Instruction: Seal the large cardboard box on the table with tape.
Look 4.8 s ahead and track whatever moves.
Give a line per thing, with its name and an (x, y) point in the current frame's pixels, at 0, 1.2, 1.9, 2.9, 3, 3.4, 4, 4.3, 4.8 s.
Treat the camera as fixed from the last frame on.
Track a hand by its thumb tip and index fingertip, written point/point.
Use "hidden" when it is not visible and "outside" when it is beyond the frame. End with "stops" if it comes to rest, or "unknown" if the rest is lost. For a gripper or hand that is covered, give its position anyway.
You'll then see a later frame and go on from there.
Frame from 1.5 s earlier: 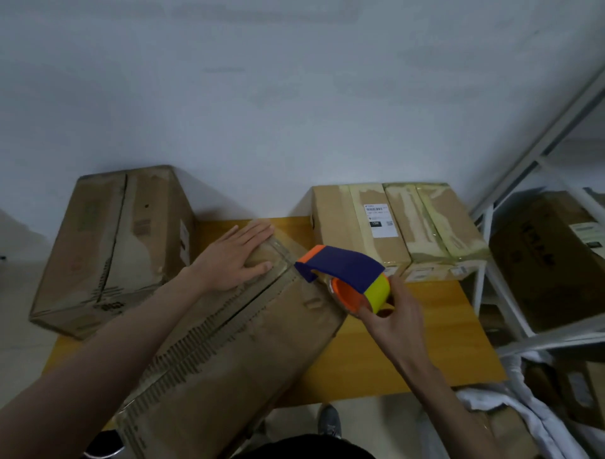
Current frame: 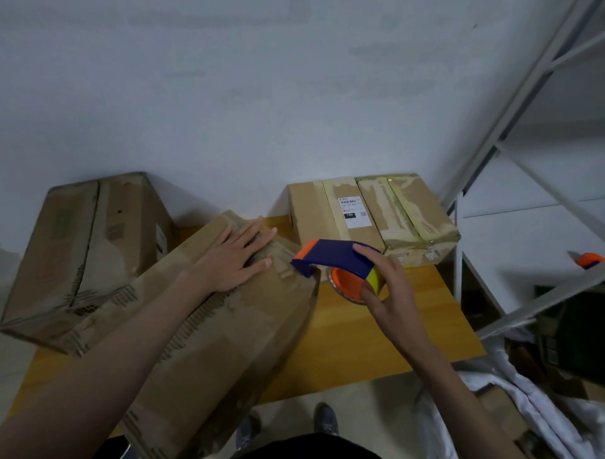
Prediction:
blue and orange tape dispenser: (340, 266) (384, 274) (363, 276) (367, 262) (365, 261) (366, 258) (354, 240) (326, 233) (298, 225)
large worn cardboard box: (197, 336) (194, 319) (195, 318) (205, 315) (204, 314) (199, 309) (197, 317) (201, 309) (192, 303)
left hand: (269, 259)/(274, 227) (295, 278)/(297, 234) (308, 266)/(297, 224) (310, 258)/(313, 256) (311, 259)/(311, 257) (299, 241)/(302, 235) (273, 234)/(271, 226) (271, 237)/(260, 223) (241, 219)/(230, 209)
right hand: (360, 285)/(360, 245) (401, 289)/(400, 252) (357, 280)/(355, 257) (362, 264)/(365, 239) (360, 263)/(363, 238) (363, 260)/(367, 236) (356, 243)/(364, 217) (335, 238)/(345, 213) (293, 236)/(317, 216)

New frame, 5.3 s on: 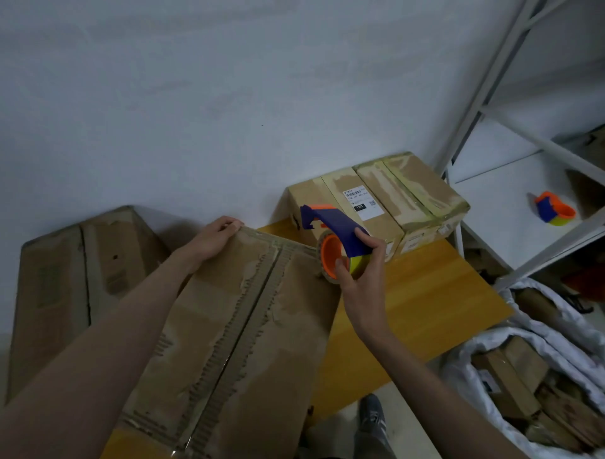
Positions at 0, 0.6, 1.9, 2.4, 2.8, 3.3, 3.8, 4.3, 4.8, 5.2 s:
blue and orange tape dispenser: (337, 239) (372, 235) (372, 235) (371, 239) (375, 249) (388, 248) (332, 236) (330, 257) (335, 262) (315, 246)
large worn cardboard box: (236, 341) (246, 341) (251, 344) (299, 336) (303, 349) (296, 349) (268, 351) (289, 357) (297, 357) (293, 367)
left hand: (240, 221)/(245, 227) (303, 245)/(300, 246) (310, 253)/(291, 233) (282, 237)/(243, 241) (288, 278)/(275, 228) (286, 337)/(286, 253) (259, 338)/(208, 275) (288, 337)/(233, 279) (287, 266)/(273, 227) (260, 274)/(237, 253)
right hand: (338, 258)/(356, 233) (376, 250)/(397, 230) (377, 248)/(397, 225) (375, 252)/(394, 227) (379, 262)/(401, 238) (392, 261)/(416, 239) (341, 248)/(357, 222) (342, 268)/(354, 243) (343, 276)/(363, 255) (327, 258)/(339, 228)

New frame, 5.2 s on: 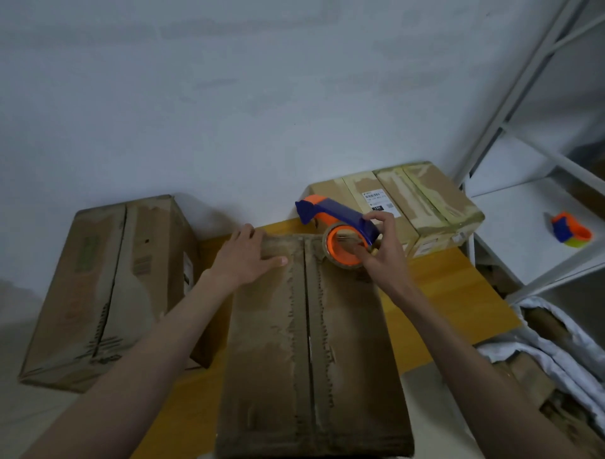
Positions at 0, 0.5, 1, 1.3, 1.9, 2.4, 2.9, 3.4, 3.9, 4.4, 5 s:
blue and orange tape dispenser: (340, 232) (320, 226) (319, 233) (317, 235) (297, 222) (309, 221) (307, 221) (312, 221) (325, 227) (362, 233) (368, 235)
large worn cardboard box: (310, 341) (314, 338) (314, 338) (314, 338) (314, 338) (314, 338) (314, 338) (308, 334) (281, 344) (286, 340) (285, 339)
left hand: (286, 255)/(266, 236) (273, 202)/(278, 209) (274, 208)/(280, 221) (268, 217)/(273, 226) (249, 225)/(251, 225) (245, 230)/(239, 230) (248, 232)/(232, 232) (282, 253)/(256, 228) (284, 254)/(276, 224) (297, 255)/(292, 226) (336, 264)/(313, 229)
right hand: (350, 244)/(364, 217) (331, 244)/(340, 208) (332, 256)/(340, 217) (328, 258)/(339, 219) (318, 238)/(313, 200) (320, 231)/(322, 197) (316, 231)/(316, 195) (323, 231)/(328, 210) (337, 239)/(348, 221) (375, 245)/(384, 226) (380, 246)/(390, 228)

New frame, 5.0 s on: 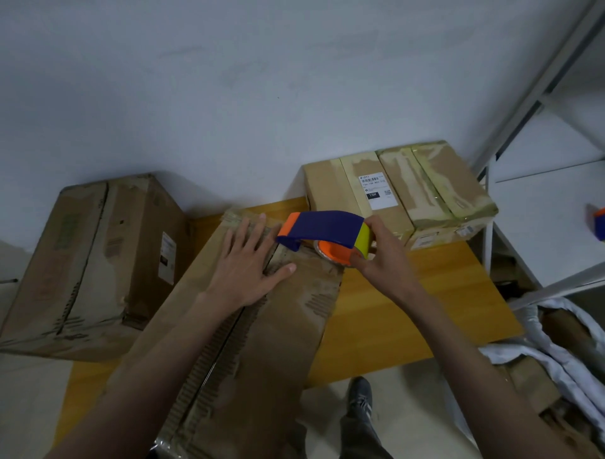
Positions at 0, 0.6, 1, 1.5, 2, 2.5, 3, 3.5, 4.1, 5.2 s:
blue and orange tape dispenser: (328, 234) (355, 244) (360, 244) (386, 253) (418, 259) (413, 261) (396, 259) (428, 252) (405, 228) (335, 209)
large worn cardboard box: (232, 336) (237, 336) (239, 342) (240, 348) (240, 348) (241, 345) (238, 349) (235, 341) (234, 339) (239, 326)
left hand: (291, 263)/(276, 221) (295, 261)/(292, 227) (337, 294)/(307, 229) (340, 291)/(310, 229) (344, 284)/(319, 231) (345, 283)/(331, 235) (345, 284)/(330, 234) (356, 248)/(319, 209) (345, 253)/(353, 248) (296, 234)/(302, 227)
right hand: (339, 248)/(354, 227) (368, 260)/(383, 238) (373, 255)/(387, 207) (411, 271)/(405, 233) (440, 275)/(435, 237) (430, 271)/(420, 240) (395, 266)/(386, 247) (423, 258)/(428, 230) (413, 236)/(419, 205) (341, 224)/(350, 188)

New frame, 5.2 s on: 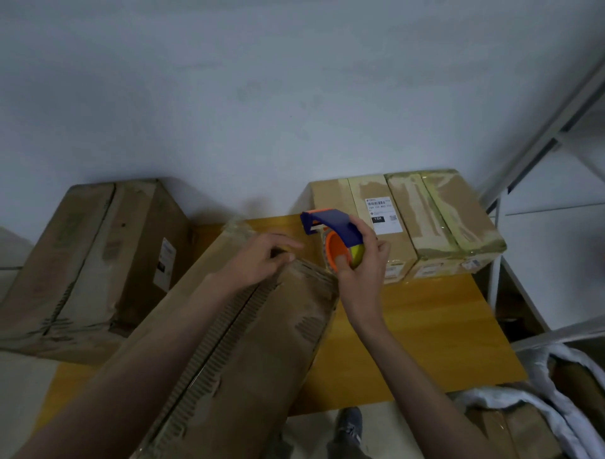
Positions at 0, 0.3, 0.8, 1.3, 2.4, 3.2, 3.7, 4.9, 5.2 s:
blue and orange tape dispenser: (337, 236) (321, 235) (316, 236) (312, 236) (318, 232) (294, 207) (265, 208) (252, 240) (268, 241)
large worn cardboard box: (227, 345) (227, 350) (225, 347) (228, 347) (215, 341) (237, 327) (232, 328) (238, 261) (242, 260)
left hand: (295, 255)/(302, 249) (285, 253)/(273, 249) (250, 230)/(249, 224) (261, 240)/(260, 233) (265, 247)/(259, 239) (274, 217)/(275, 213) (226, 233)/(225, 207) (204, 317)/(195, 266) (214, 332)/(200, 268)
right hand: (341, 251)/(354, 215) (327, 254)/(336, 217) (323, 257)/(330, 220) (323, 261)/(331, 223) (332, 254)/(338, 216) (301, 217)/(315, 191) (272, 216)/(286, 194) (261, 262)/(274, 241) (257, 276)/(287, 245)

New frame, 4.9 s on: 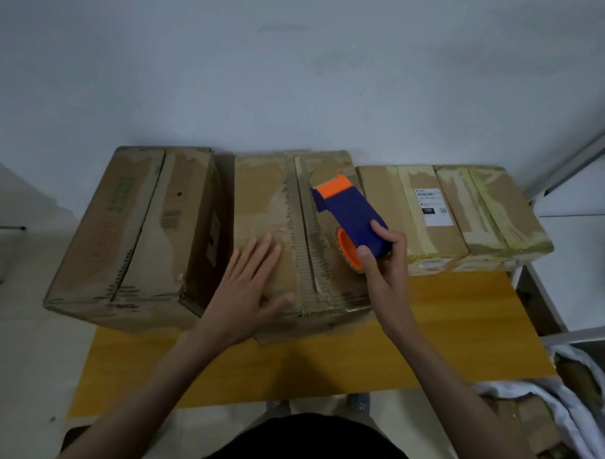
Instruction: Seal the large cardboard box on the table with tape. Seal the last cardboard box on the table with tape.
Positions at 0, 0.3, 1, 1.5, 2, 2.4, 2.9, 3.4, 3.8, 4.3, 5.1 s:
blue and orange tape dispenser: (352, 221) (368, 224) (378, 178) (291, 166) (159, 204) (166, 222) (192, 224) (177, 242) (162, 274) (151, 284) (145, 283)
large worn cardboard box: (302, 241) (306, 240) (317, 209) (326, 207) stops
cardboard box with green and red print: (142, 237) (142, 237) (142, 237) (142, 237) (149, 252) (159, 273) (182, 276) (174, 312) (156, 336) (115, 340) (115, 340)
left hand: (294, 296)/(277, 243) (301, 311)/(280, 246) (315, 252)/(296, 197) (181, 228)/(169, 199) (127, 275)/(114, 236) (120, 255)/(109, 238) (135, 226)/(129, 181) (126, 276)/(92, 248) (101, 256)/(110, 249) (105, 247)/(123, 255) (114, 230)/(110, 232)
right hand: (364, 245)/(373, 225) (358, 259)/(385, 229) (356, 210)/(380, 196) (278, 208)/(296, 181) (151, 237)/(168, 217) (157, 255)/(176, 233) (184, 254)/(201, 241) (171, 277)/(194, 255) (165, 314)/(180, 280) (158, 326)/(164, 287) (136, 318)/(159, 289)

